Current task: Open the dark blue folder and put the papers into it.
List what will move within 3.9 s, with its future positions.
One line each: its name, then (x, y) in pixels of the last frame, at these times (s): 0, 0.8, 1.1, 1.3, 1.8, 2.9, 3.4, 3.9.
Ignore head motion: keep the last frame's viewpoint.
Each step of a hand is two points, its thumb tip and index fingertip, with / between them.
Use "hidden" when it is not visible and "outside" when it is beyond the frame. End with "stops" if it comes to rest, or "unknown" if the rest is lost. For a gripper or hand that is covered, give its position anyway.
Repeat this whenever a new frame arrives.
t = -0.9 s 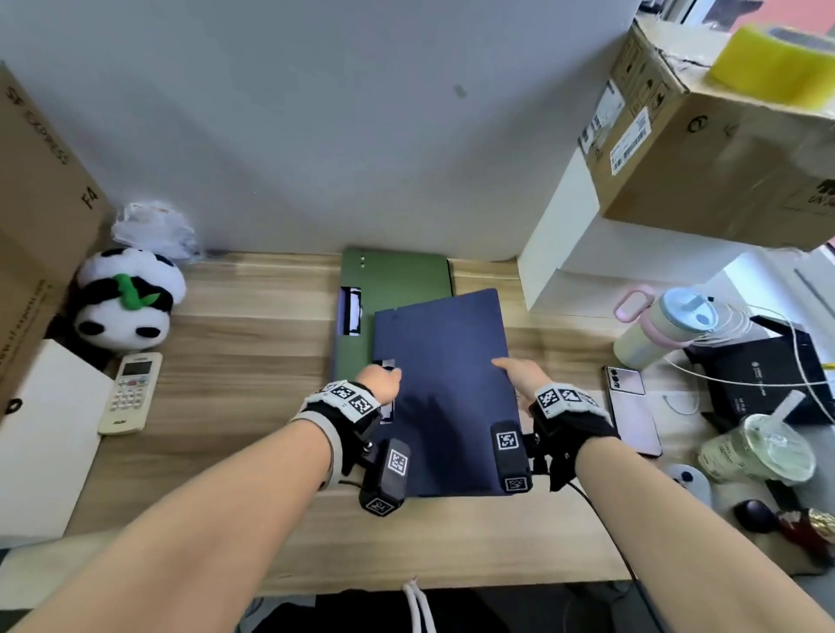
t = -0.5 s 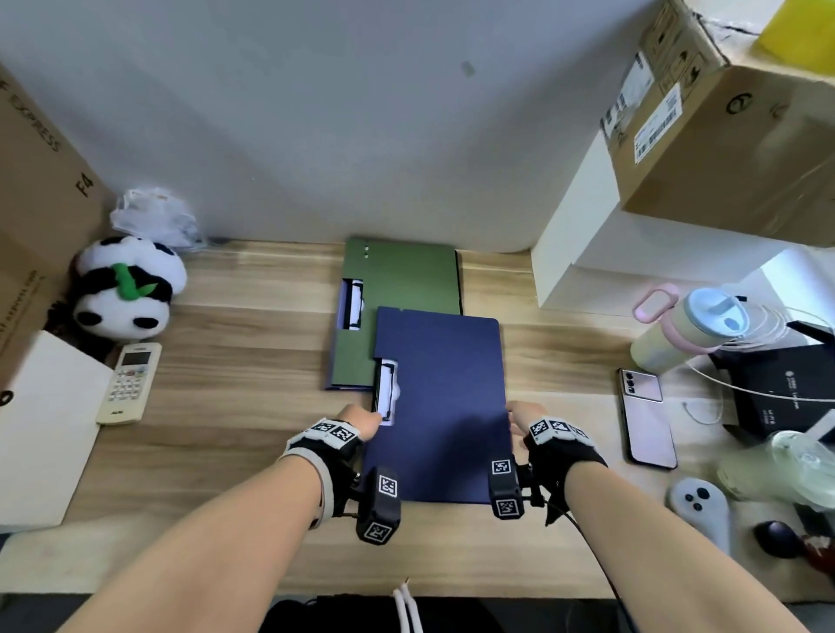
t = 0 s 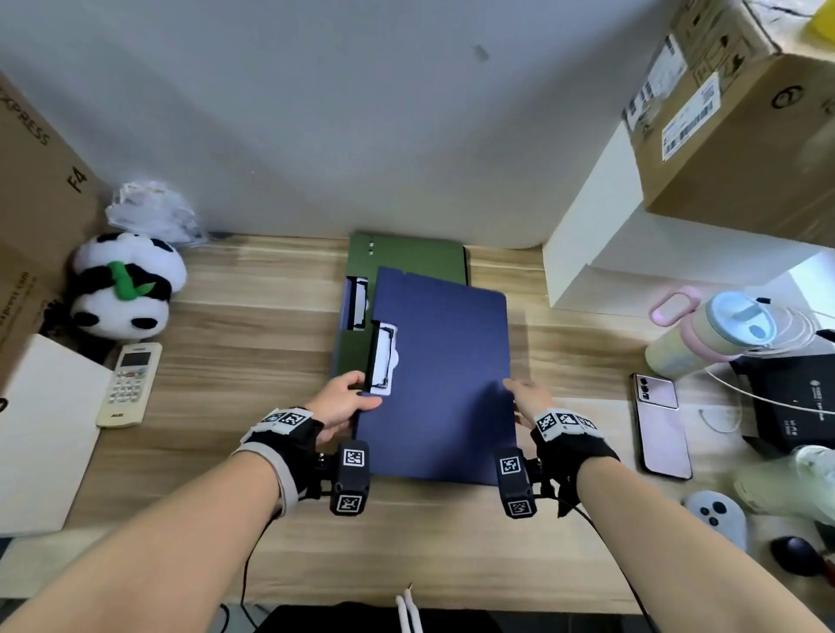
dark blue folder: (437, 378) (404, 313) (404, 315) (402, 331) (395, 358) (394, 324) (391, 309) (330, 358)
green folder: (402, 261) hidden hidden hidden hidden (393, 253) (377, 208) hidden
left hand: (376, 406)/(380, 393) (355, 328)/(332, 324) (359, 328)/(355, 334) (355, 350)/(355, 355) (343, 391)/(347, 367) (349, 344)/(336, 315) (341, 317)/(326, 299) (285, 372)/(269, 361)
right hand: (500, 384)/(497, 387) (458, 324)/(464, 329) (461, 334)/(465, 343) (461, 339)/(462, 349) (449, 348)/(463, 362) (436, 321)/(462, 295) (446, 321)/(457, 307) (383, 335)/(395, 340)

